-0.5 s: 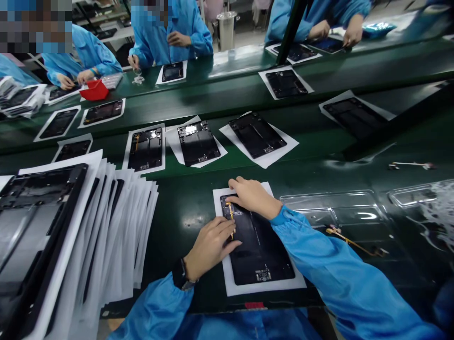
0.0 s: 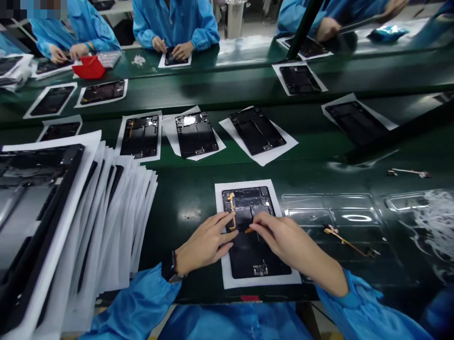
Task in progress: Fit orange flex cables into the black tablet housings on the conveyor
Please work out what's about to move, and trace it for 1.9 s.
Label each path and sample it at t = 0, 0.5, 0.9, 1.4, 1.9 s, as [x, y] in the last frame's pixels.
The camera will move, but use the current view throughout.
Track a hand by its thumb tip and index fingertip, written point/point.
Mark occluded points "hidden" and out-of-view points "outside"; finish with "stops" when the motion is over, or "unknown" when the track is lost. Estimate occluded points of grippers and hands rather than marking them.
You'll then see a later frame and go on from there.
left hand: [230, 242]/[238, 232] [224, 251]/[234, 237] stops
right hand: [254, 225]/[255, 227] [237, 233]/[232, 235] [239, 236]/[230, 232] [239, 239]/[228, 233] [242, 234]/[234, 237]

